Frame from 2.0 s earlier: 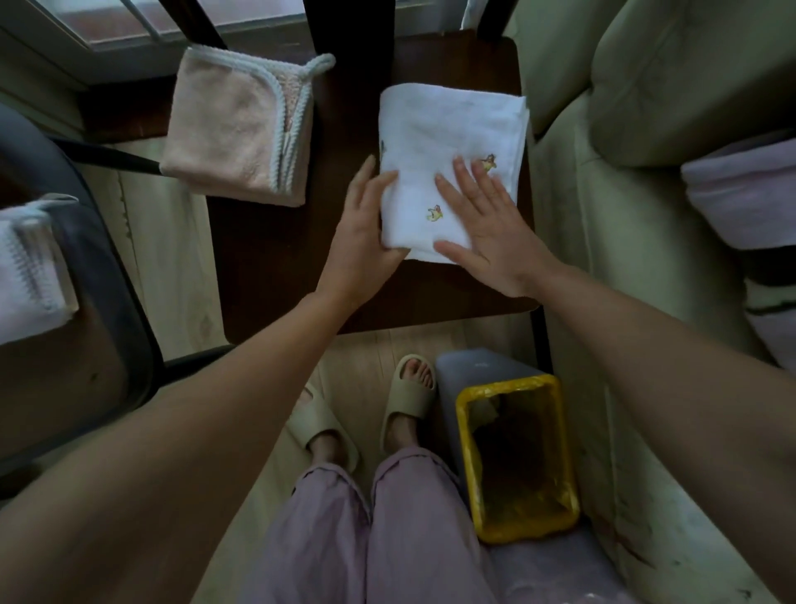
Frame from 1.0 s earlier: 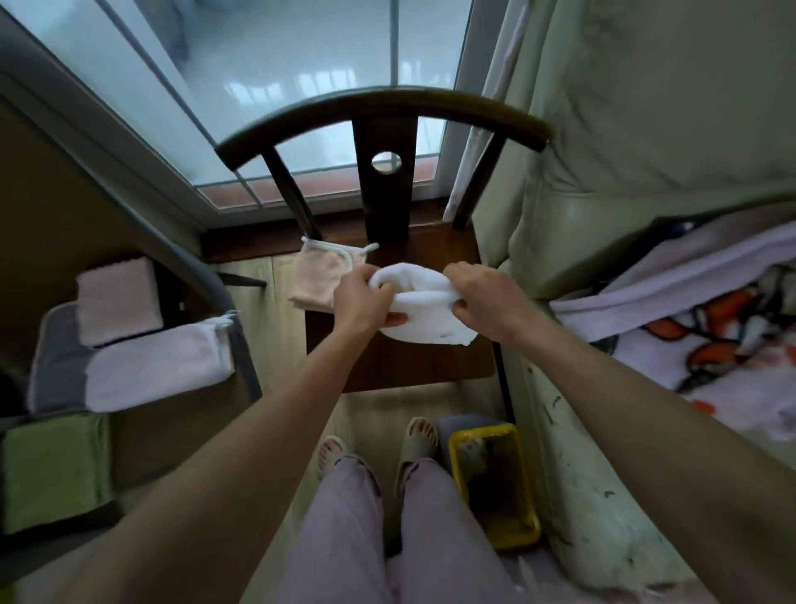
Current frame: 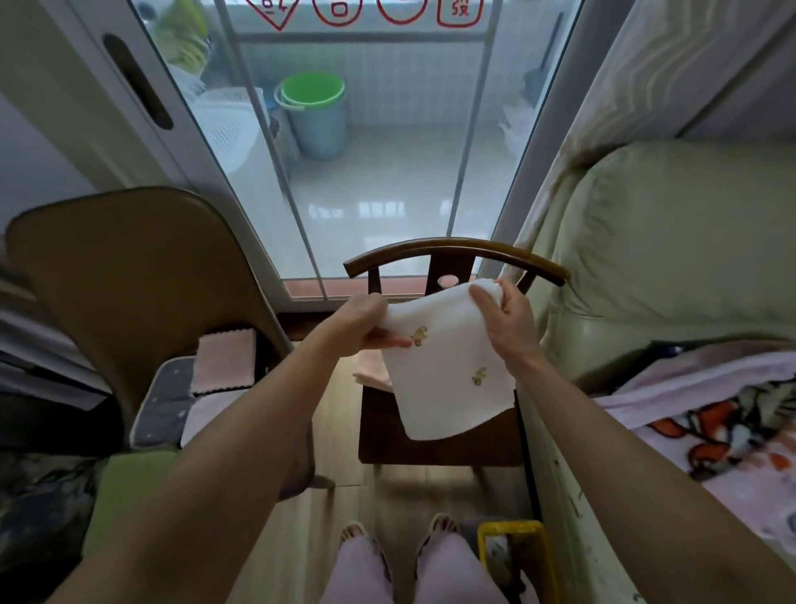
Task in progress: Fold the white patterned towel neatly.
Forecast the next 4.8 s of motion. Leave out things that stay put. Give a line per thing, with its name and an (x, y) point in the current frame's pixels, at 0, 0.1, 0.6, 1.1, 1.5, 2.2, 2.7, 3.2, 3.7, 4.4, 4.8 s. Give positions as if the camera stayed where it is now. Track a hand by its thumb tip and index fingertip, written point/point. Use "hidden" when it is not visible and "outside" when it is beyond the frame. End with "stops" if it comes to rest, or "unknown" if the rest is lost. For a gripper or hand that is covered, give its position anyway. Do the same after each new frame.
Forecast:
white patterned towel: (450, 361) (451, 366) (468, 387) (474, 410) (467, 387) (462, 400) (458, 395) (459, 392) (457, 376) (461, 366) (456, 372)
peach towel with white trim: (373, 370) (373, 370) (373, 370) (373, 370) (373, 370) (373, 370) (373, 370) (390, 358) (386, 359) (388, 360) (391, 368)
left hand: (385, 314)/(391, 319) (380, 315)/(389, 325) (425, 346)/(430, 363) (432, 396)/(406, 394) (450, 346)/(428, 322) (445, 375)/(432, 364) (450, 397)/(446, 373) (392, 397)/(395, 375) (385, 385)/(393, 363) (388, 377)/(399, 351) (393, 383)/(400, 355)
right hand: (471, 283)/(474, 292) (470, 285)/(476, 295) (486, 317)/(492, 328) (492, 339)/(500, 351) (512, 327)/(509, 338) (476, 385)/(485, 377) (454, 390)/(462, 369) (444, 447)/(444, 411) (444, 398)/(440, 379) (447, 384)/(446, 359) (448, 392)/(441, 364)

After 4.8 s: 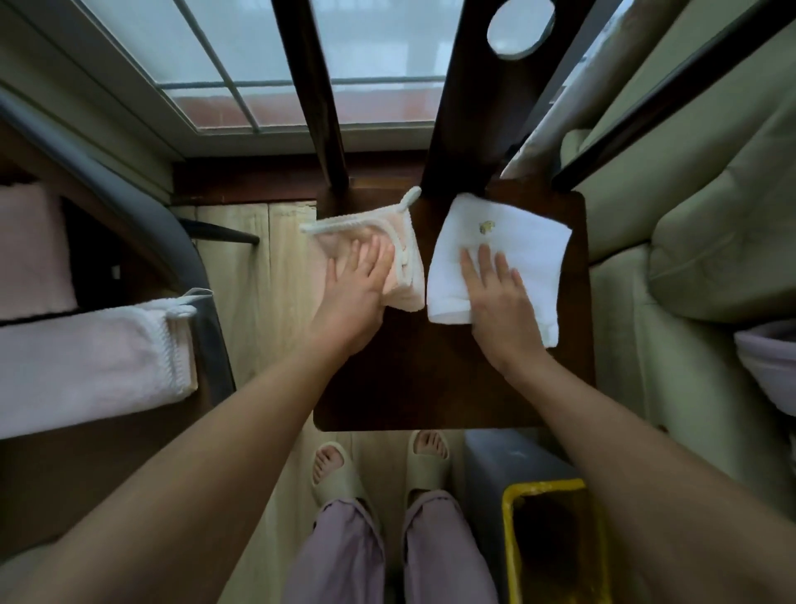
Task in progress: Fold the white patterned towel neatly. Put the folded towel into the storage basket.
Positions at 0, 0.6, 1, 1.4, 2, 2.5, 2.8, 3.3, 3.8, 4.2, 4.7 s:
white patterned towel: (500, 264) (149, 578) hidden hidden hidden hidden hidden hidden hidden hidden hidden

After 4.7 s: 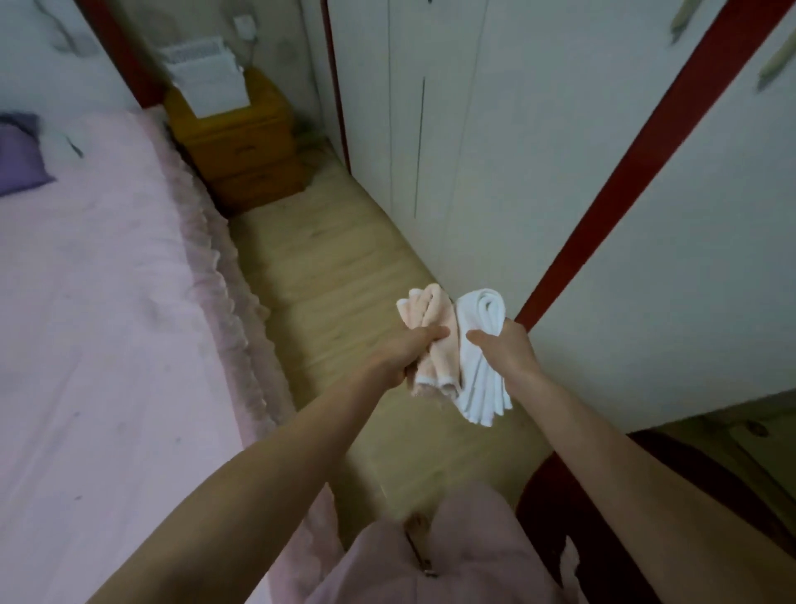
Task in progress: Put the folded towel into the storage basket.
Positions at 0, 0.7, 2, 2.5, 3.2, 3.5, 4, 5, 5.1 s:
white patterned towel: (481, 355) (302, 104) (181, 13) (181, 53) (201, 82) (193, 70) (201, 79) stops
peach towel with white trim: (430, 340) (268, 120) (144, 33) (140, 60) (147, 62) (150, 65) (158, 71) (154, 65) (151, 61)
left hand: (449, 330)/(436, 334) (271, 101)/(265, 119) (138, 20)/(139, 37) (130, 51)/(130, 64) (138, 56)/(135, 61) (139, 60)/(138, 65) (146, 69)/(147, 73) (145, 63)/(145, 66) (144, 59)/(143, 60)
right hand: (470, 330)/(479, 325) (289, 98)/(297, 104) (187, 15)/(191, 18) (197, 60)/(198, 60) (216, 86)/(220, 88) (207, 83)/(200, 71) (223, 97)/(199, 84) (231, 98)/(211, 86) (228, 96)/(210, 86)

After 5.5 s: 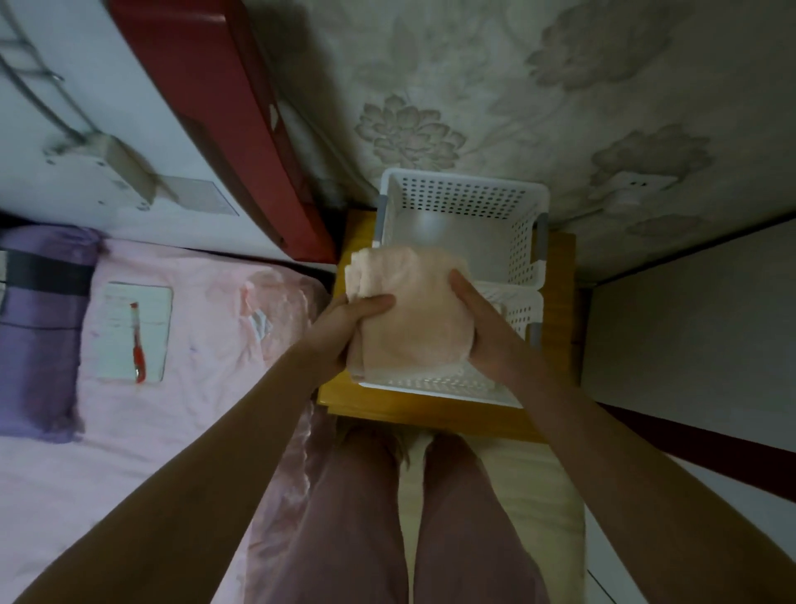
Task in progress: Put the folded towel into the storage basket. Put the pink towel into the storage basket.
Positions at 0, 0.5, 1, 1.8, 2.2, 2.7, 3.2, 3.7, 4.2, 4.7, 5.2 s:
white patterned towel: (433, 331) (418, 327) (402, 323) (402, 323) (402, 323) (402, 323) (402, 323) hidden hidden hidden hidden
peach towel with white trim: (410, 314) (448, 339) (454, 335) (447, 328) (443, 329) (446, 331) (442, 331) (445, 337) hidden hidden hidden
left hand: (394, 300)/(394, 293) (421, 287)/(421, 299) (427, 294)/(429, 313) (383, 291)/(370, 294) (378, 298)/(365, 293) (384, 299)/(375, 306) (387, 301)/(375, 305) (328, 409)/(329, 405) outside unknown
right hand: (444, 276)/(424, 284) (478, 316)/(484, 314) (483, 316)/(488, 320) (417, 363)/(423, 305) (423, 366)/(431, 306) (427, 373)/(433, 311) (404, 362)/(404, 312) (409, 401)/(410, 378) outside outside unknown

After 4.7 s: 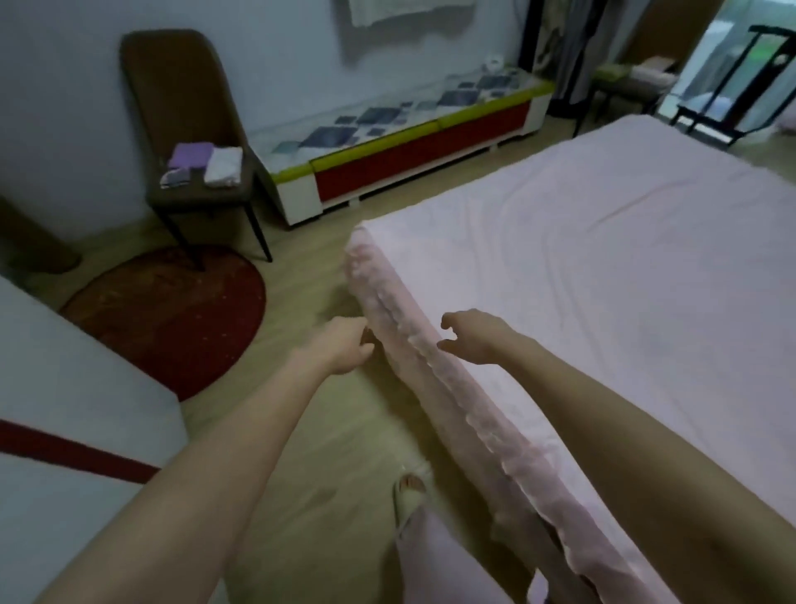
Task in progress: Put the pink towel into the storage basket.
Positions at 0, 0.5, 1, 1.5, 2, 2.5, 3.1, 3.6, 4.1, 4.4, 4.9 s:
pale pink towel with hanging loops: (652, 76) (652, 76) (652, 76) (652, 76) (652, 76) (652, 76) (652, 76) (652, 76) (652, 76) (652, 76) (628, 80)
left hand: (373, 343)/(365, 336) (235, 205)/(229, 205) (221, 96)/(220, 100) (280, 45)/(280, 49) (380, 23)/(380, 27) (479, 14)/(480, 20) (550, 2)/(548, 7) (598, 7)/(595, 12) (624, 22)/(621, 24) (626, 40)/(619, 45) (627, 62)/(614, 70)
right hand: (437, 337)/(445, 327) (282, 182)/(287, 177) (264, 100)/(271, 100) (311, 52)/(318, 54) (401, 32)/(410, 34) (498, 26)/(501, 31) (567, 13)/(573, 18) (626, 13)/(630, 19) (650, 29)/(653, 33) (649, 48)/(656, 54) (644, 70)/(645, 84)

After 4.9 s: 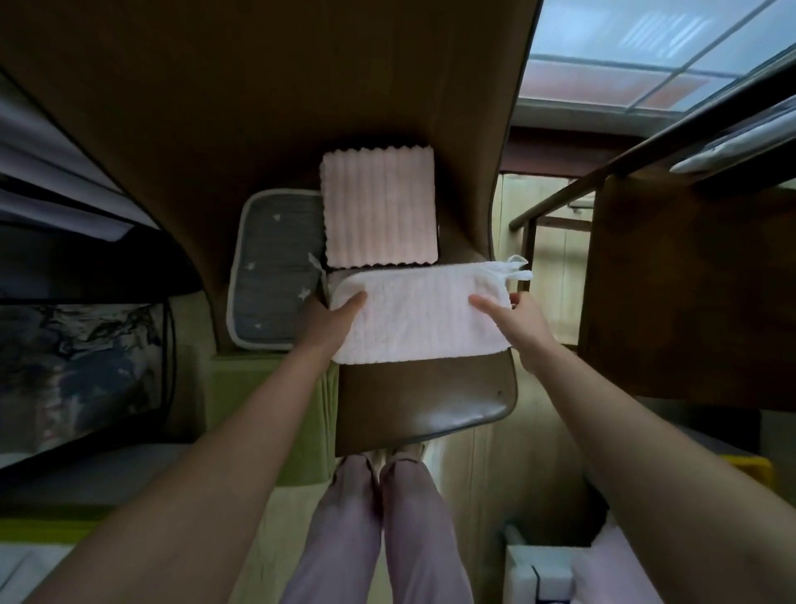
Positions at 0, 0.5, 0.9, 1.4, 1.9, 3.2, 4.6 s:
pale pink towel with hanging loops: (420, 311) (432, 314) (467, 334) outside outside outside outside
left hand: (367, 287)/(332, 292) (382, 283)/(356, 281) (378, 267)/(353, 271) outside/(610, 499) unknown
right hand: (465, 295)/(491, 303) (476, 297)/(486, 303) (540, 320)/(549, 307) outside unknown

